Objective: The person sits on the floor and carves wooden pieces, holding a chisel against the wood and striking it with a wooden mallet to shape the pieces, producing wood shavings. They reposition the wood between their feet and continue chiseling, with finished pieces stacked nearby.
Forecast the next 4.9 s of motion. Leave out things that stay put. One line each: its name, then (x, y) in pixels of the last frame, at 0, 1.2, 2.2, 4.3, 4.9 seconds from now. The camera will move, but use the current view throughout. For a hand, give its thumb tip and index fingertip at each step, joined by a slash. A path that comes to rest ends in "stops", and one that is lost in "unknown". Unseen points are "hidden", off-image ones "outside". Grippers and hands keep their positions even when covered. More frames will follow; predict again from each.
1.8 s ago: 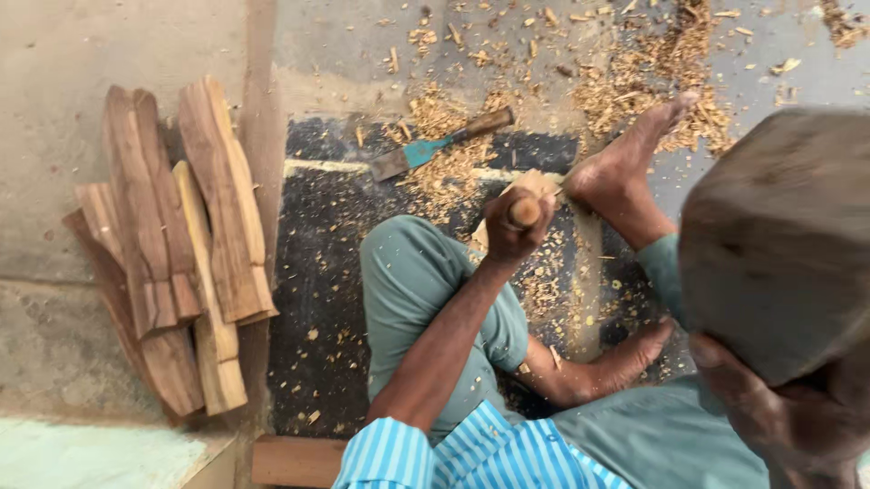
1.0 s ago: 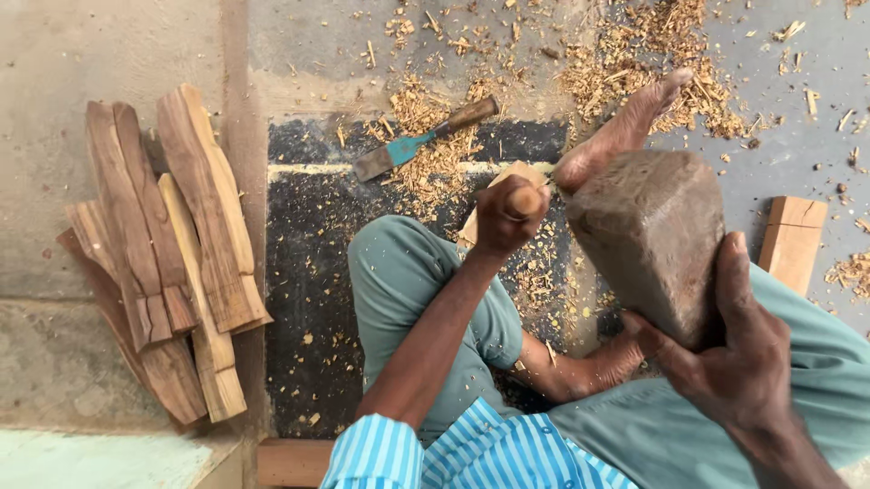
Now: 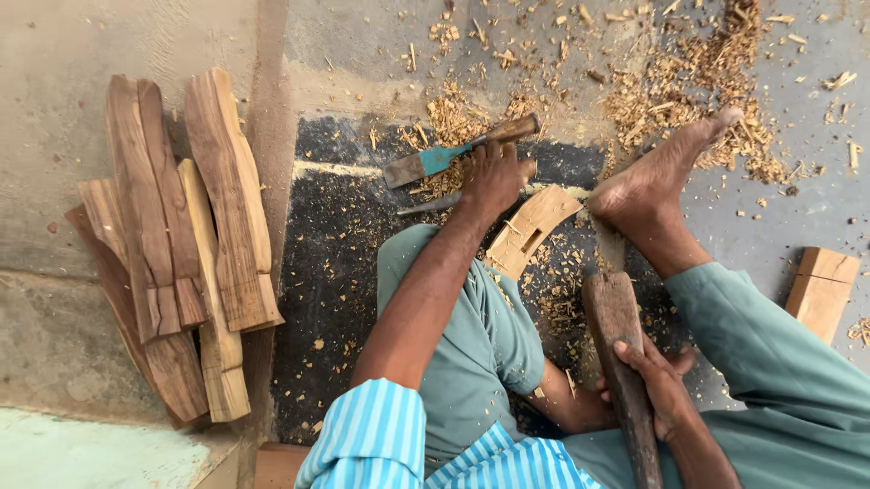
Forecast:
wooden mallet: (623, 364) (612, 342) stops
narrow dark-bladed chisel: (462, 196) (426, 199) stops
pale curved wood piece with mortise slots: (519, 242) (485, 317) outside hidden hidden
left hand: (522, 180)/(515, 144) (417, 355)/(414, 335) (477, 238)/(471, 119) unknown
right hand: (620, 345)/(615, 330) (505, 288)/(503, 290) (724, 285)/(710, 266) outside (425, 403)/(395, 391)

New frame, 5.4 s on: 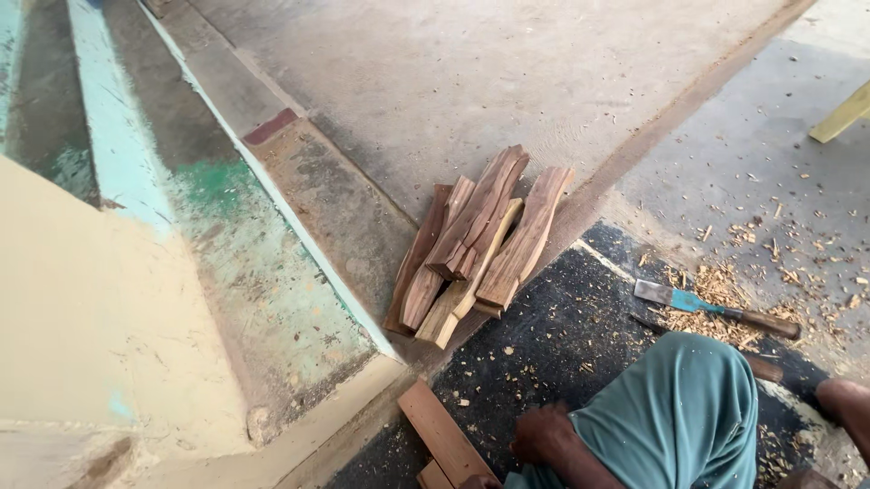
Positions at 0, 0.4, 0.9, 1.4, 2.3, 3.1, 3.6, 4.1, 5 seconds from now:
smartphone: hidden hidden (423, 449) (439, 413) (448, 423) hidden hidden hidden hidden
left hand: (498, 463)/(491, 452) outside/(512, 487) outside/(436, 484) (434, 432)/(471, 406) (457, 441)/(466, 426) outside/(548, 460) outside/(530, 447) outside/(514, 468) (502, 316)/(493, 271)
right hand: (520, 448)/(532, 441) (523, 447)/(535, 437) (514, 419)/(529, 427) (519, 418)/(529, 412) outside outside outside outside outside

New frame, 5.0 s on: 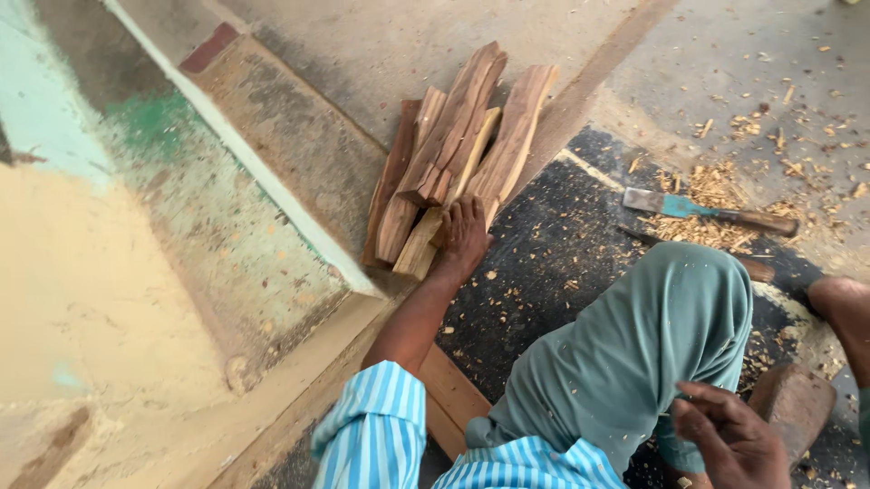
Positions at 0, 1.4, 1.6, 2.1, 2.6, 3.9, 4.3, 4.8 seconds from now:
wooden mallet: (791, 407) (791, 407) (791, 407) (741, 480) outside (714, 488) outside outside
two-tone brown curved wood piece: (508, 147) (652, 261) (726, 295) (673, 326) (666, 372) (670, 361) (665, 347) (663, 347)
left hand: (487, 239)/(474, 193) (575, 260)/(618, 214) (593, 306)/(633, 260) (591, 365)/(597, 311) (627, 413)/(673, 383) (648, 391)/(649, 349) (641, 363)/(637, 336) (646, 369)/(641, 340)
right hand: (685, 415)/(683, 392) (730, 346)/(735, 319) outside/(858, 344) (765, 443)/(813, 441) outside (681, 483)/(744, 473) (860, 454)/outside outside

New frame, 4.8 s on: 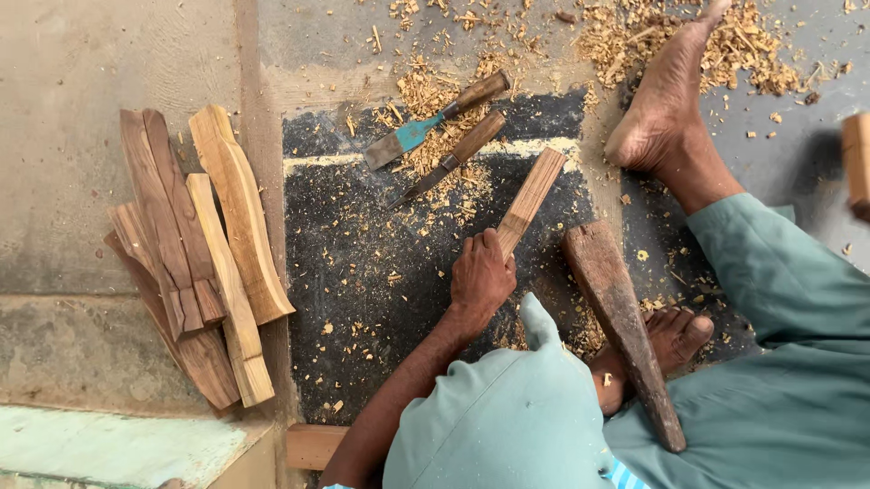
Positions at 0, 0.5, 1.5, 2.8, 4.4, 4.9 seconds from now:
wooden mallet: (621, 326) (621, 326) (604, 291) (695, 363) (731, 303) (768, 59)
wide teal chisel: (435, 121) (435, 121) (435, 121) (436, 135) (483, 149) (468, 142)
two-tone brown curved wood piece: (492, 258) (471, 249) (517, 226) stops
small rectangular wood block: (858, 163) (554, 191) (549, 203) stops
left hand: (511, 260)/(490, 240) (487, 260)/(465, 243) (329, 144)/(335, 148) (504, 136)/(480, 137) (494, 110)/(486, 116) (471, 109)/(454, 104)
right hand: (631, 154)/(711, 10) (579, 211)/(570, 196) (592, 314)/(624, 249) (676, 396)/(720, 325) (681, 383)/(695, 306) (703, 216)/outside

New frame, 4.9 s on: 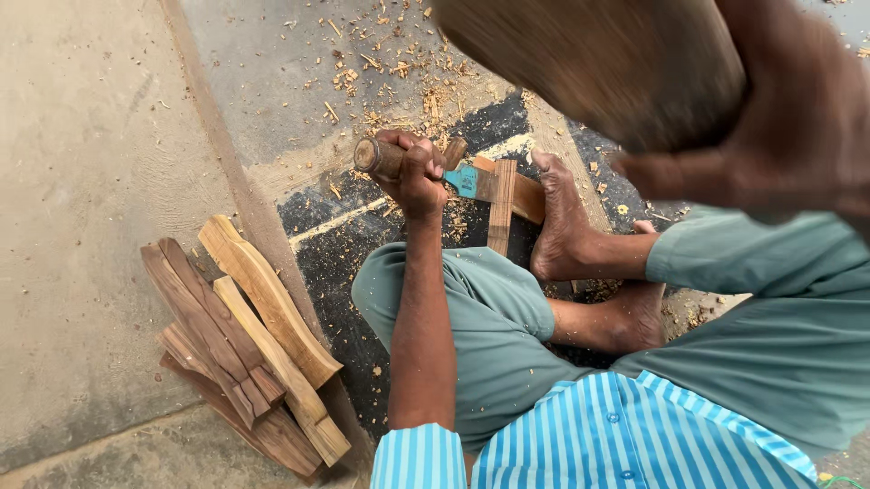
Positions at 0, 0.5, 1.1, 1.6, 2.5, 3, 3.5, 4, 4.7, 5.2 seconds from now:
wooden mallet: (605, 65) (372, 50) (309, 94) (476, 60) (417, 122) (502, 67) (574, 68) (569, 36) (485, 105) (535, 52)
wide teal chisel: (432, 171) (428, 169) (454, 169) (447, 172) (473, 169) (457, 166) (457, 165) (450, 162) (484, 177) (450, 179)
left hand: (425, 144)/(410, 144) (410, 146)/(393, 144) (451, 139)/(423, 132) (450, 145)/(435, 147) (461, 128)/(448, 126) (464, 129)/(448, 129) (463, 125)/(447, 132) (451, 130)/(437, 134) (476, 130)/(441, 115) (451, 151)/(435, 151)
right hand: (626, 174)/outside (494, 165)/outside (463, 126)/(379, 43) (580, 162)/(532, 2) (472, 120)/(398, 70) (579, 165)/(541, 2) (646, 178)/outside (646, 149)/outside (549, 142)/(466, 60) (635, 162)/outside

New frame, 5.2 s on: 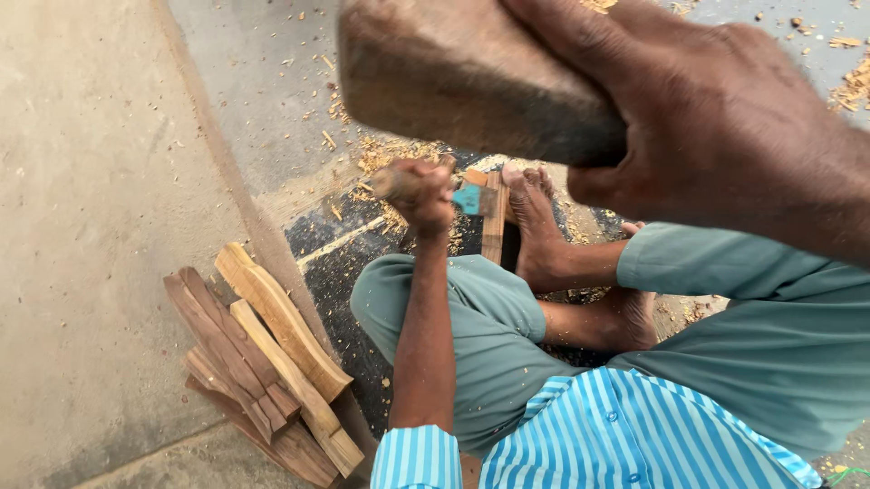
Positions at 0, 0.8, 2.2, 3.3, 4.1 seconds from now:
wooden mallet: (483, 84) (332, 84) (653, 239) (671, 238) (670, 234)
narrow dark-bladed chisel: (415, 225) (415, 225) (415, 225) (400, 165) (266, 225)
wide teal chisel: (442, 194) (435, 195) (383, 206) stops
left hand: (439, 169)/(423, 170) (464, 165)/(451, 160) (487, 232)/(455, 191) (453, 148)/(445, 157) (490, 156)/(477, 160)
right hand: (587, 172)/outside (491, 179)/(490, 90) (637, 258)/(645, 201) (657, 265)/(663, 201) (653, 259)/(664, 195)

